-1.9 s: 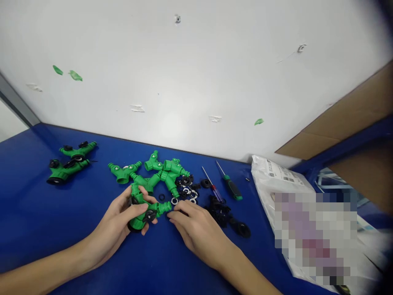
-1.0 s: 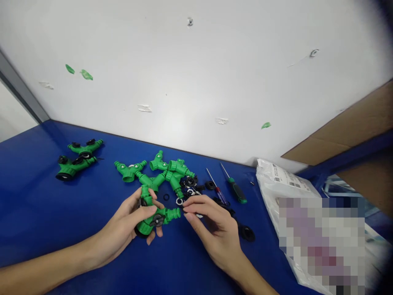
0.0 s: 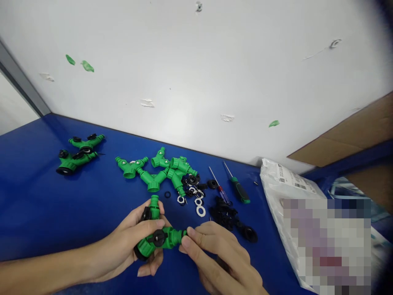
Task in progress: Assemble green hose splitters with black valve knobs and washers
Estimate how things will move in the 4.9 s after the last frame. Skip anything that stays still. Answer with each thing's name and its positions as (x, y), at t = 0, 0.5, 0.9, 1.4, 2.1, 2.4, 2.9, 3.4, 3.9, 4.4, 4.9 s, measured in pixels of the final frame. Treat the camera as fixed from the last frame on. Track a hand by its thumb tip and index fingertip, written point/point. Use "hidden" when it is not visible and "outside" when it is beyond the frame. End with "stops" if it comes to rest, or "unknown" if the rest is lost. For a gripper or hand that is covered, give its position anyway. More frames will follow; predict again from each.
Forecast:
green hose splitter with black knobs: (155, 238) (156, 243) (156, 243) (154, 233) (156, 245) (151, 245) (152, 251) (156, 267) (151, 267) (147, 279) (140, 288)
black O-ring: (184, 237) (184, 244) (186, 245) (180, 232) (188, 248) (187, 247) (186, 259) (181, 294) hidden hidden hidden
black O-ring: (167, 194) (167, 194) (167, 194) (167, 194) (167, 194) (168, 195) (169, 193) (169, 218) (170, 221) (170, 233) (172, 246)
left hand: (167, 214)/(164, 216) (169, 217)/(166, 221) (172, 217)/(166, 219) (165, 211)/(163, 213) (163, 214)/(167, 221) (164, 212)/(166, 222) (166, 214)/(169, 223) (173, 241)/(170, 248) (169, 240)/(169, 250) (168, 248)/(180, 251) (162, 259)/(186, 279)
right hand: (191, 243)/(180, 237) (185, 252)/(185, 255) (187, 251)/(183, 262) (184, 237)/(179, 245) (181, 202)/(176, 198) (171, 193)/(171, 197) (172, 192)/(169, 196) (174, 220)/(169, 225) (176, 226)/(169, 230) (171, 238)/(163, 227) (168, 263)/(158, 245)

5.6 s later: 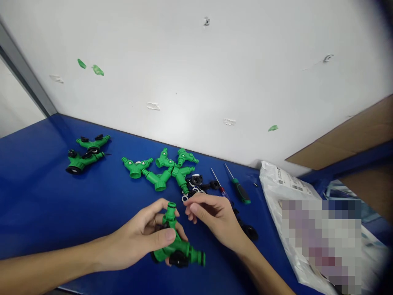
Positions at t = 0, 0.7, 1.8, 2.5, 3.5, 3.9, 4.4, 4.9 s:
green hose splitter with black knobs: (174, 246) (149, 181) (98, 181) stops
green hose splitter body: (136, 168) (136, 168) (137, 168) (178, 218) (181, 217) (181, 213) (181, 217) (182, 225)
black O-ring: (202, 259) hidden hidden (117, 168) stops
small white washer: (185, 198) (185, 198) (185, 198) (185, 198) (194, 200) (199, 200) (192, 216) (192, 226)
left hand: (177, 226)/(179, 219) (157, 181)/(146, 167) (141, 175)/(137, 166) (182, 217)/(172, 223) (188, 226)/(176, 226) (188, 213)/(183, 215) (183, 210)/(188, 211) (186, 218)/(192, 219)
right hand: (189, 204)/(183, 206) (204, 203)/(198, 200) (205, 201)/(198, 200) (200, 204)/(196, 200) (190, 206)/(182, 206) (202, 200)/(197, 201) (198, 224)/(190, 222) (200, 225)/(191, 226)

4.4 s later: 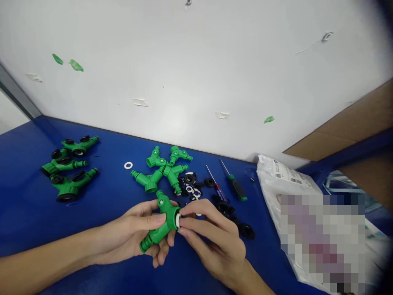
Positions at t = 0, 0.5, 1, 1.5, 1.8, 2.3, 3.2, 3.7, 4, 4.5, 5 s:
green hose splitter body: (165, 222) (166, 231) (168, 229) (164, 220) (163, 220) (165, 221) (162, 228) (160, 232) (146, 211) (152, 218) (150, 215)
small white washer: (178, 220) (177, 231) (184, 228) (188, 218) stops
large white washer: (197, 209) (197, 209) (197, 209) (197, 209) (198, 207) (183, 218) (173, 220) (169, 231) (150, 209) (153, 226) (151, 216)
left hand: (169, 214)/(176, 214) (172, 222)/(180, 222) (174, 222)/(178, 220) (169, 215)/(175, 206) (168, 214)/(175, 206) (169, 216)/(173, 214) (167, 217)/(172, 227) (164, 217)/(175, 219) (154, 200)/(170, 200) (155, 224)/(166, 195) (154, 217)/(169, 193)
right hand: (185, 228)/(174, 227) (187, 229)/(175, 232) (193, 230)/(187, 235) (192, 213)/(188, 211) (201, 210)/(196, 211) (190, 224)/(184, 225) (185, 235)/(172, 231) (192, 238)/(183, 227) (195, 206)/(190, 207) (197, 196)/(194, 188) (192, 180)/(185, 178)

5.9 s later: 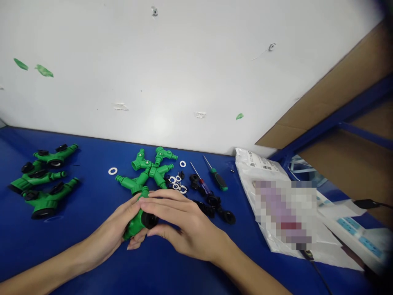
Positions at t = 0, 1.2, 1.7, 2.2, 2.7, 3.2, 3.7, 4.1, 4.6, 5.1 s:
green hose splitter body: (138, 219) (141, 212) (144, 211) (142, 208) (141, 209) (142, 211) (132, 203) (139, 217) (139, 225) (137, 213)
small white washer: (175, 213) (175, 213) (175, 213) (175, 213) (175, 213) (175, 214) (175, 214) (174, 211) (170, 222) (163, 240)
black threaded adapter ring: (149, 219) (149, 214) (155, 214) (151, 208) (151, 210) (156, 214) (145, 203) (152, 215) (152, 223) (152, 221)
left hand: (148, 195)/(153, 205) (151, 198)/(152, 196) (153, 204)/(152, 196) (148, 199)/(148, 192) (151, 205)/(148, 194) (151, 212)/(148, 200) (145, 200)/(147, 196) (148, 201)/(154, 208) (151, 205)/(140, 245) (149, 210)/(150, 213)
right hand: (149, 229)/(139, 209) (164, 218)/(138, 206) (154, 222)/(155, 206) (161, 219)/(153, 202) (157, 213)/(154, 204) (155, 213)/(160, 223) (178, 214)/(173, 213) (176, 212)/(169, 212) (173, 221)/(165, 222) (167, 236)/(145, 235)

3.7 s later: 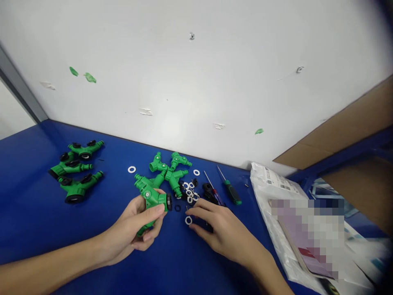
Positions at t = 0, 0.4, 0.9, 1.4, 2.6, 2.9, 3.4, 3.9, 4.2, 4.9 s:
green hose splitter body: (153, 202) (158, 216) (159, 224) (159, 212) (157, 212) (161, 226) (160, 234) (159, 236) (159, 236) (158, 228)
small white washer: (189, 220) (190, 216) (190, 225) (180, 243) (185, 219) (179, 230) (178, 241) (176, 237) (175, 236) (173, 232)
black threaded adapter ring: (169, 203) (174, 216) (175, 224) (175, 222) (171, 218) (174, 231) (174, 240) (173, 243) (174, 243) (173, 233)
left hand: (167, 201)/(165, 198) (169, 202)/(171, 210) (170, 206)/(160, 242) (172, 210)/(169, 214) (170, 203)/(166, 210) (173, 212)/(170, 230) (173, 217)/(177, 251) (173, 223)/(172, 238) (174, 222)/(167, 231) (172, 215)/(169, 221)
right hand: (191, 220)/(187, 219) (192, 218)/(186, 216) (192, 225)/(187, 224) (184, 239)/(164, 234) (185, 220)/(183, 220) (177, 231)/(182, 227) (178, 241)/(174, 229) (176, 252)/(178, 232) (172, 244)/(177, 235) (195, 192)/(191, 195)

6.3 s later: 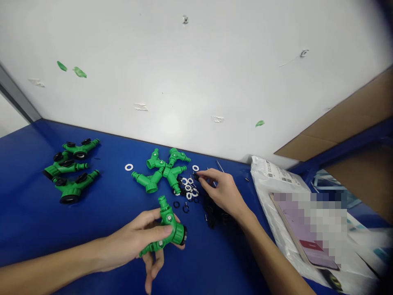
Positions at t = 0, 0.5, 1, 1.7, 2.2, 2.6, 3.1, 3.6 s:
green hose splitter body: (168, 231) (164, 220) (162, 222) (161, 224) (161, 226) (161, 223) (161, 224) (162, 227)
black valve knob: (196, 176) (172, 206) (171, 207) (172, 208) (172, 210) (173, 209) (175, 206) (173, 209)
left hand: (177, 224)/(180, 224) (174, 212)/(175, 206) (170, 207)/(174, 200) (170, 210)/(176, 199) (171, 207)/(177, 202) (172, 205)/(176, 200) (169, 204)/(174, 192) (170, 218)/(173, 195)
right hand: (202, 178)/(194, 177) (179, 209)/(169, 205) (177, 210)/(169, 206) (172, 211)/(171, 218) (174, 211)/(172, 218) (174, 209)/(171, 216) (178, 205)/(173, 198) (174, 206)/(173, 210)

